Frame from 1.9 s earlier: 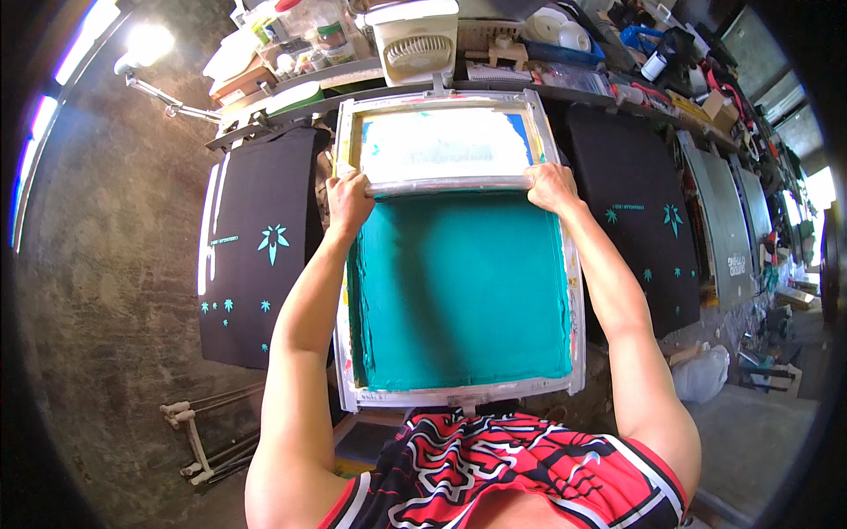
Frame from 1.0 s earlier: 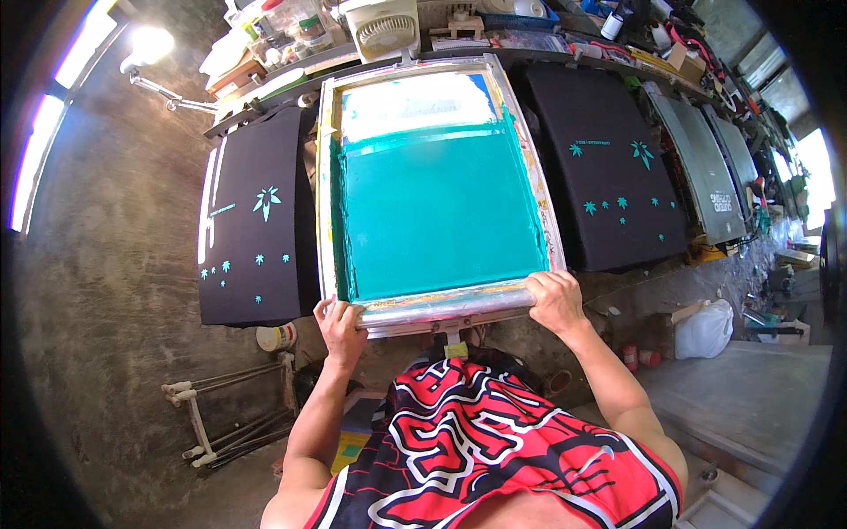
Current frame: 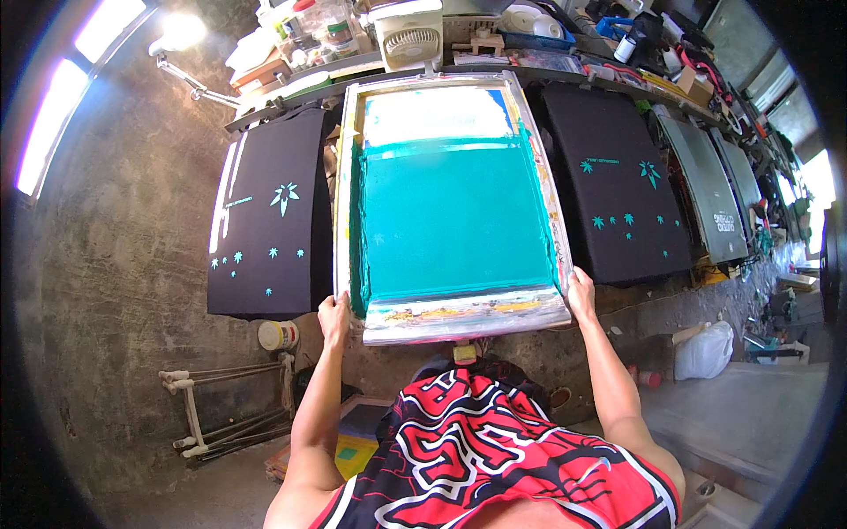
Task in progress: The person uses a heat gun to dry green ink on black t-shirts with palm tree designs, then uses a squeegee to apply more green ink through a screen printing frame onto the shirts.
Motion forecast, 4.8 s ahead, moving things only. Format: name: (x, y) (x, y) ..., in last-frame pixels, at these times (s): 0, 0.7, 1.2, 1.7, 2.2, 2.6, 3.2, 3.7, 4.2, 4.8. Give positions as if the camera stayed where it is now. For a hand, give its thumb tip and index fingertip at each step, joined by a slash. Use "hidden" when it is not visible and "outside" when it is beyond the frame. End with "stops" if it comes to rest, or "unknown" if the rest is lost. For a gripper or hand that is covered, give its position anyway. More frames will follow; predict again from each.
long metal squeegee: (466, 317) (468, 318) (481, 299) (481, 294) (482, 295) (483, 292) (472, 292) (462, 184) (460, 130) (468, 289)
screen printing frame with green ink: (450, 202) (460, 195) (478, 185) (478, 182) stops
left hand: (344, 291)/(345, 306) (349, 283)/(354, 291) (370, 268)/(375, 278) (375, 266)/(379, 277) (378, 267)/(375, 282) (377, 267)/(371, 265) (399, 308)/(401, 291) (394, 193)/(395, 186) (391, 140)/(393, 136) (400, 294)/(398, 283)
right hand: (571, 271)/(568, 267) (578, 279)/(578, 271) (583, 273)/(587, 265) (584, 267)/(589, 259) (584, 264)/(589, 256) (578, 259)/(586, 248) (540, 301)/(533, 285) (530, 184)/(525, 177) (531, 131)/(528, 128) (537, 290)/(531, 278)

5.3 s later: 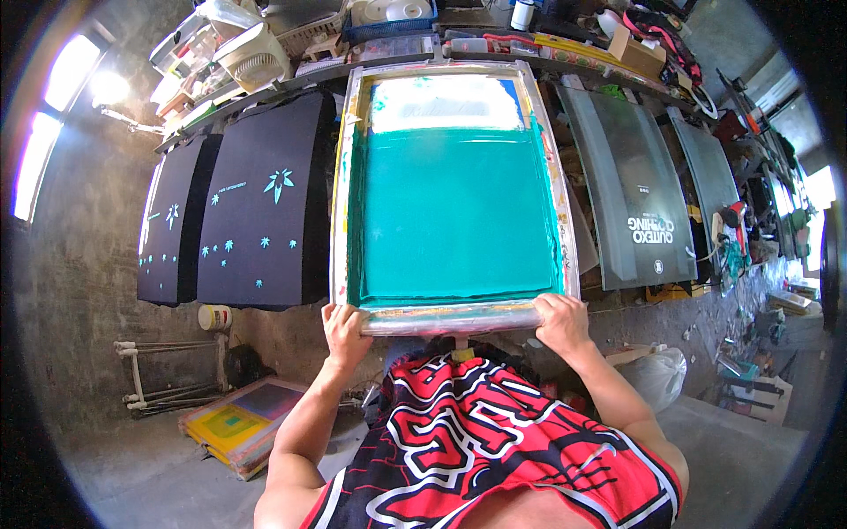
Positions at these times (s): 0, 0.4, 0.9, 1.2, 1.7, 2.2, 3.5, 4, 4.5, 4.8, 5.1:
long metal squeegee: (451, 319) (443, 245) (446, 131) (445, 145) (456, 319) (451, 253) (434, 238) (458, 314) (454, 224) (449, 136) (451, 134)
left hand: (365, 326)/(363, 316) (364, 249)/(363, 241) (365, 136)/(367, 129) (366, 153)/(368, 147) (372, 326)/(373, 311) (360, 257)/(365, 249) (359, 295)/(362, 276) (375, 334)/(377, 313) (360, 232)/(365, 224) (370, 152)/(376, 137) (374, 137)/(378, 129)
right hand: (544, 316)/(539, 305) (533, 244)/(527, 232) (528, 134)/(526, 133) (528, 145)/(525, 146) (544, 308)/(539, 296) (548, 251)/(541, 243) (506, 190)/(501, 191) (547, 311)/(541, 296) (547, 221)/(541, 212) (533, 141)/(526, 135) (532, 145)/(527, 139)

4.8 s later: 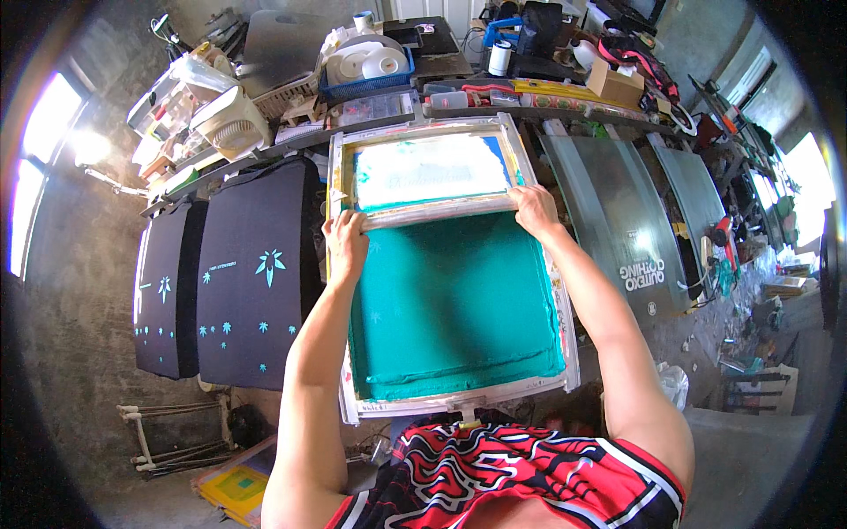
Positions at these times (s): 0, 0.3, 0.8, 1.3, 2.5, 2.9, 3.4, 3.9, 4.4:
long metal squeegee: (437, 209) (439, 204) (458, 337) (454, 376) (430, 270) (445, 383) (448, 384) (446, 374) (442, 374)
screen printing frame with green ink: (446, 261) (446, 261) (446, 261) (446, 261) (446, 261) (446, 261) (432, 263) (429, 255) (425, 256)
left hand: (359, 234)/(364, 219) (361, 216)/(364, 207) (371, 333)/(375, 323) (369, 390)/(372, 379) (347, 285)/(348, 279) (363, 402)/(365, 389) (329, 398)/(329, 377) (324, 347)/(328, 362) (318, 348)/(321, 362)
right hand: (521, 205)/(515, 199) (522, 207)/(515, 201) (546, 346)/(541, 334) (545, 368)/(539, 355) (516, 260)/(509, 255) (533, 369)/(526, 358) (548, 377)/(540, 352) (554, 321)/(553, 317) (552, 319)/(553, 313)

